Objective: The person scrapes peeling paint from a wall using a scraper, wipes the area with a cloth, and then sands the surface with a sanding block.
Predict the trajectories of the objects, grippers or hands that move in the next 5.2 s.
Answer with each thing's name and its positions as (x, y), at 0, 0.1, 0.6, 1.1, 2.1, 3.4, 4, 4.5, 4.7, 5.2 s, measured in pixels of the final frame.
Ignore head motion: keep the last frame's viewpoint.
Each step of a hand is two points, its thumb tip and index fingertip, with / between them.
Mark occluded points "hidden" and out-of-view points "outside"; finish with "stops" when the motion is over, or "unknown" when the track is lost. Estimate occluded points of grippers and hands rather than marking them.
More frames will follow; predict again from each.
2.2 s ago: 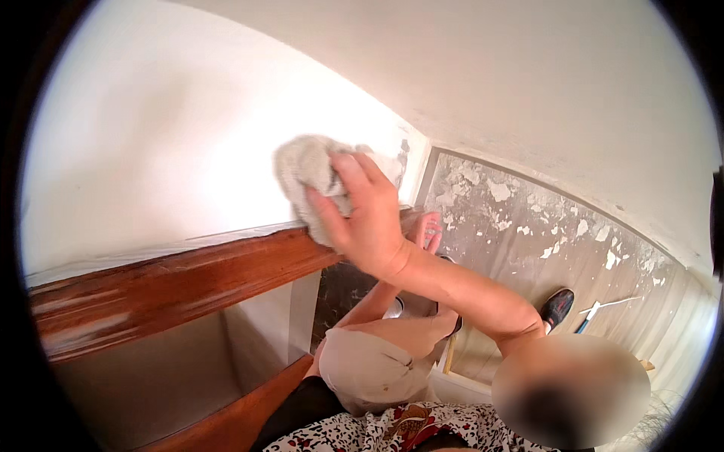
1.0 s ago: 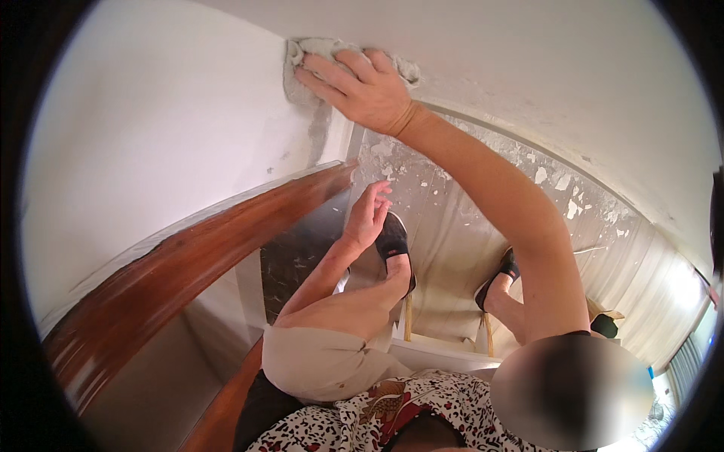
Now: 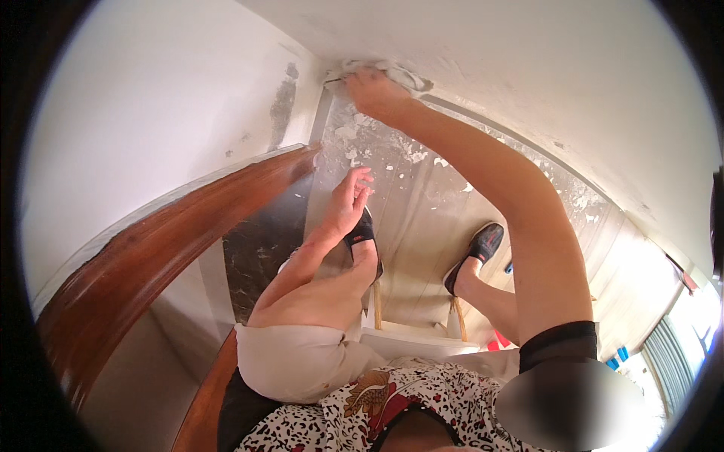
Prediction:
light grey cloth: (379, 77) (412, 90) (395, 59) (349, 80) (325, 92) (361, 82) (427, 125) (425, 106) (472, 126) (509, 171)
left hand: (367, 189)/(368, 169) (369, 194)/(370, 173) (373, 196)/(377, 176) (361, 205)/(361, 187) (351, 214)/(351, 197) (349, 216)/(353, 203) (355, 216)/(359, 212) (350, 221)/(354, 217) (359, 221)/(364, 218) (363, 217)/(372, 208)
right hand: (371, 95)/(363, 83) (396, 106)/(389, 92) (395, 91)/(370, 72) (357, 101)/(351, 75) (316, 104)/(323, 101) (329, 87)/(321, 68) (404, 125)/(400, 107) (406, 110)/(398, 85) (464, 130)/(457, 100) (500, 181)/(486, 159)

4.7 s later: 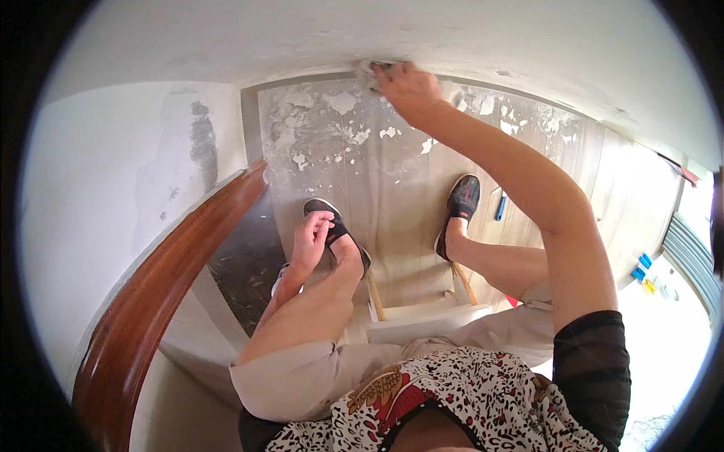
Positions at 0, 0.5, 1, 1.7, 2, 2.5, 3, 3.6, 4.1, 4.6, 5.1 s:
light grey cloth: (405, 81) (460, 115) (451, 89) (506, 129) (547, 127) (563, 110) (485, 139) (552, 117) (459, 99) (376, 111) (361, 146)
left hand: (327, 218)/(330, 213) (328, 213)/(333, 202) (314, 199)/(320, 177) (348, 201)/(356, 189) (364, 204)/(375, 194) (381, 205)/(392, 193) (384, 207)/(396, 196) (392, 197)/(406, 186) (382, 208)/(399, 196) (338, 211)/(349, 195) (349, 184)/(343, 173)
right hand: (399, 89)/(379, 62) (455, 129)/(433, 111) (435, 87)/(423, 67) (516, 133)/(520, 120) (555, 131)/(558, 132) (553, 106)/(551, 108) (476, 126)/(474, 120) (564, 107)/(565, 110) (443, 87)/(437, 88) (348, 115)/(345, 113) (383, 122)/(383, 139)

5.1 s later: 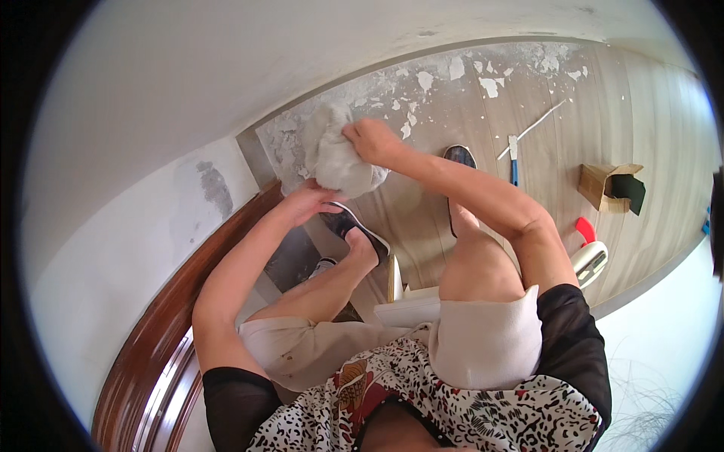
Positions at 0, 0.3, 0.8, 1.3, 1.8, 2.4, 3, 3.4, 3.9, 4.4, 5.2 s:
light grey cloth: (339, 153) (333, 162) (300, 146) (293, 159) (195, 192) (214, 161) (258, 207) (375, 159) (415, 139) stops
left hand: (335, 188)/(336, 178) (296, 178)/(305, 178) (229, 173)/(241, 169) (276, 189)/(285, 192) (219, 201)/(223, 174) (235, 162)/(247, 147) (266, 202)/(266, 193) (363, 169)/(377, 144) (316, 182)/(309, 190) (340, 238)/(339, 245) (265, 228)/(264, 212)
right hand: (338, 130)/(351, 141) (363, 132)/(384, 147) (365, 143)/(393, 147) (326, 163)/(322, 149) (336, 192)/(328, 188) (344, 186)/(339, 190) (409, 170)/(405, 176) (494, 188)/(484, 198) (499, 222)/(493, 220) (501, 232)/(499, 226) (629, 190)/(642, 193)

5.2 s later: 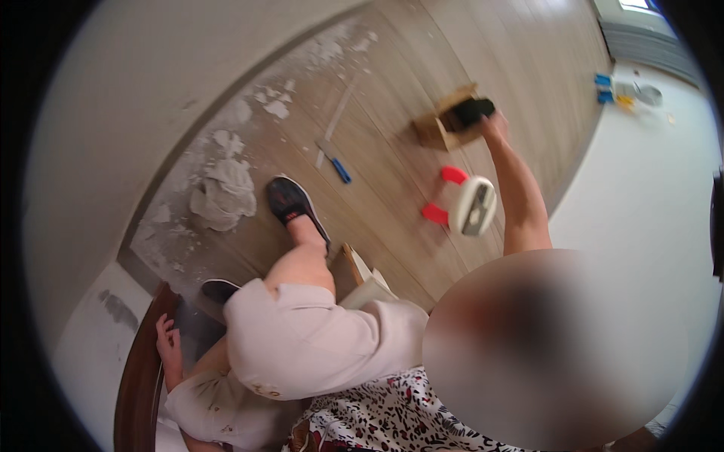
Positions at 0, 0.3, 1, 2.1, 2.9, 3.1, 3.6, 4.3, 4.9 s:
dark green sandpaper sheet: (473, 111) (470, 107) (299, 105) (274, 77) outside outside outside outside outside
left hand: (168, 331)/(162, 318) (153, 308)/(152, 299) (249, 184)/(240, 139) (230, 106)/(239, 82) (227, 178)/(226, 148) (227, 145)/(233, 121) (281, 25)/(302, 4) unknown
right hand: (474, 113)/(490, 108) (489, 107)/(491, 108) (351, 87)/(349, 83) (304, 63)/(283, 58) outside outside outside outside outside

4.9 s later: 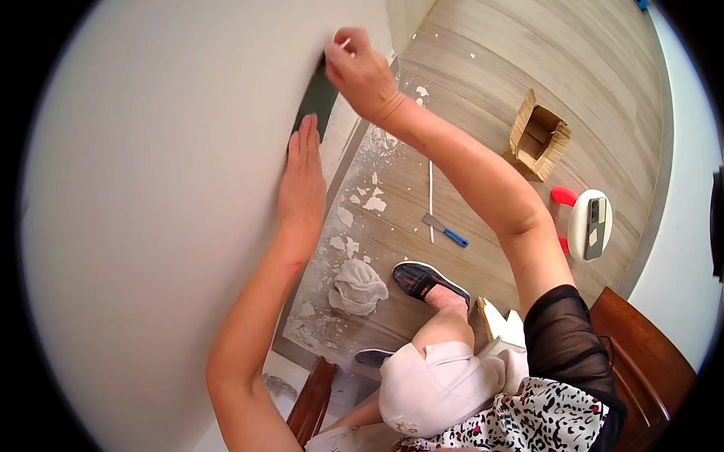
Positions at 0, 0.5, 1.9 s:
dark green sandpaper sheet: (316, 104) (297, 136) (323, 90)
right hand: (335, 45)/(336, 41) (307, 97)/(306, 92) (339, 90)/(347, 71)

